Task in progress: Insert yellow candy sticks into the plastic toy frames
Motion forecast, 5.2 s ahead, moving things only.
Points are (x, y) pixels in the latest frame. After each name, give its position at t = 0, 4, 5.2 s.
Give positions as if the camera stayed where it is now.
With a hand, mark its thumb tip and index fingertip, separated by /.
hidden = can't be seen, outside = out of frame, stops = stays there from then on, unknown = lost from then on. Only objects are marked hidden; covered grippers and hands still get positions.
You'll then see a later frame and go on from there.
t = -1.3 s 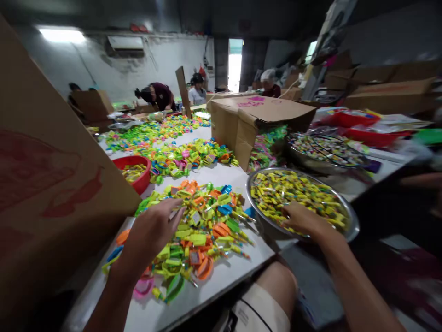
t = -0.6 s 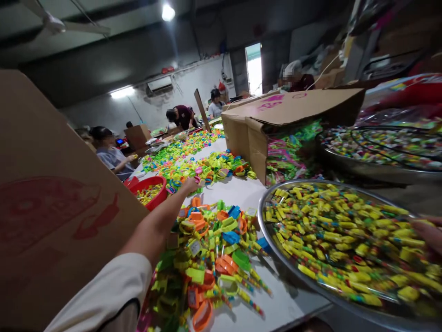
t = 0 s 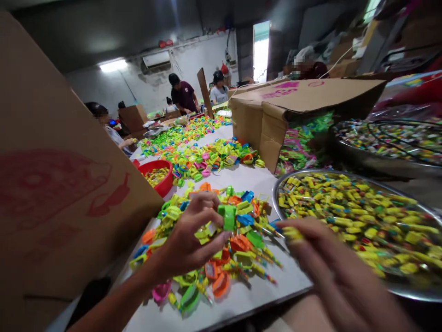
pink plastic toy frame: hidden (292, 313) outside
left hand: (225, 233)/(220, 232) outside/(289, 330) outside
right hand: (293, 259)/(277, 223) outside outside

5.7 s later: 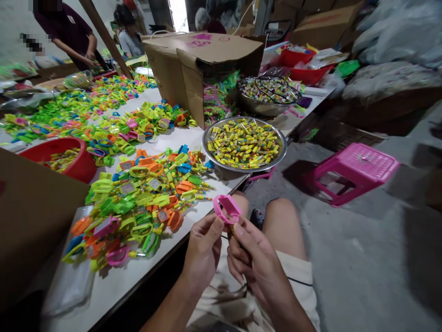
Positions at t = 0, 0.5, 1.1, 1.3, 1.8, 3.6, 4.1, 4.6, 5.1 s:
pink plastic toy frame: (227, 209) (217, 209) (222, 211) (222, 211) (222, 210) (127, 170) stops
yellow candy stick: (235, 224) (227, 228) (233, 227) (233, 227) (232, 228) hidden hidden hidden hidden
green plastic toy frame: hidden hidden hidden hidden hidden hidden hidden (92, 135) (116, 146)
yellow candy stick: hidden hidden hidden hidden hidden hidden hidden (175, 131) (139, 158)
left hand: (223, 220)/(223, 219) (213, 214)/(216, 214) (222, 219)/(225, 217) (223, 219)/(223, 215) (220, 217)/(223, 215) (115, 152)/(110, 152) unknown
right hand: (234, 223)/(226, 231) (224, 229)/(218, 227) (231, 227)/(226, 247) (231, 229)/(227, 251) (229, 230)/(227, 252) unknown

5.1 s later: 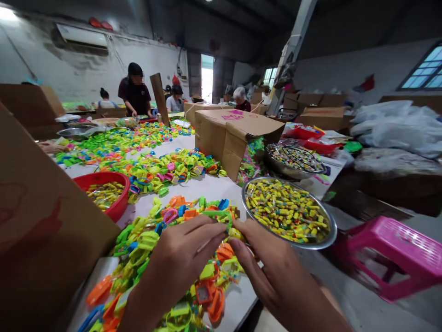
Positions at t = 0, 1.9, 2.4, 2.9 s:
left hand: (222, 235)/(229, 233) (159, 238)/(160, 241) (167, 185)/(161, 192) (186, 181)/(182, 183)
right hand: (233, 243)/(227, 241) (273, 230)/(275, 232) (268, 219)/(277, 225) unknown

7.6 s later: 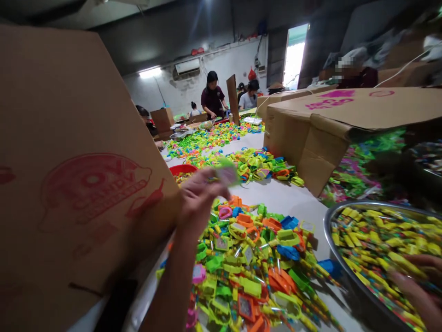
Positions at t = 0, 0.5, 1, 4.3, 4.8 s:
green plastic toy frame: (227, 172) (274, 212) (328, 256) hidden hidden
left hand: (239, 186)/(238, 179) (334, 272)/(349, 267) (328, 256)/(333, 263) (214, 188)/(211, 186) (215, 190)/(211, 187)

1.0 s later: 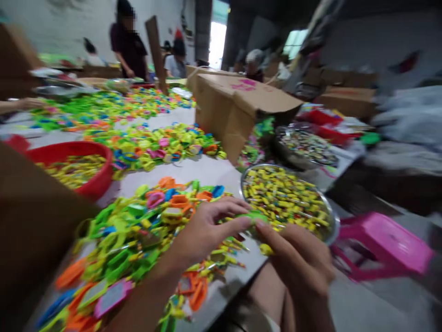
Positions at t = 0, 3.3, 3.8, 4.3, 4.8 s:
yellow plastic toy frame: hidden hidden hidden (160, 188) (275, 299)
left hand: (255, 219)/(257, 222) (140, 174)/(135, 172) (142, 177)/(136, 174) (191, 187)/(175, 202) outside

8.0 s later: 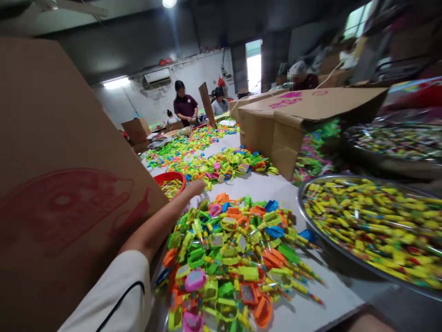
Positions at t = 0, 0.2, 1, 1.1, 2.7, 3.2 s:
left hand: (214, 189)/(212, 185) (214, 186)/(212, 183) outside unknown

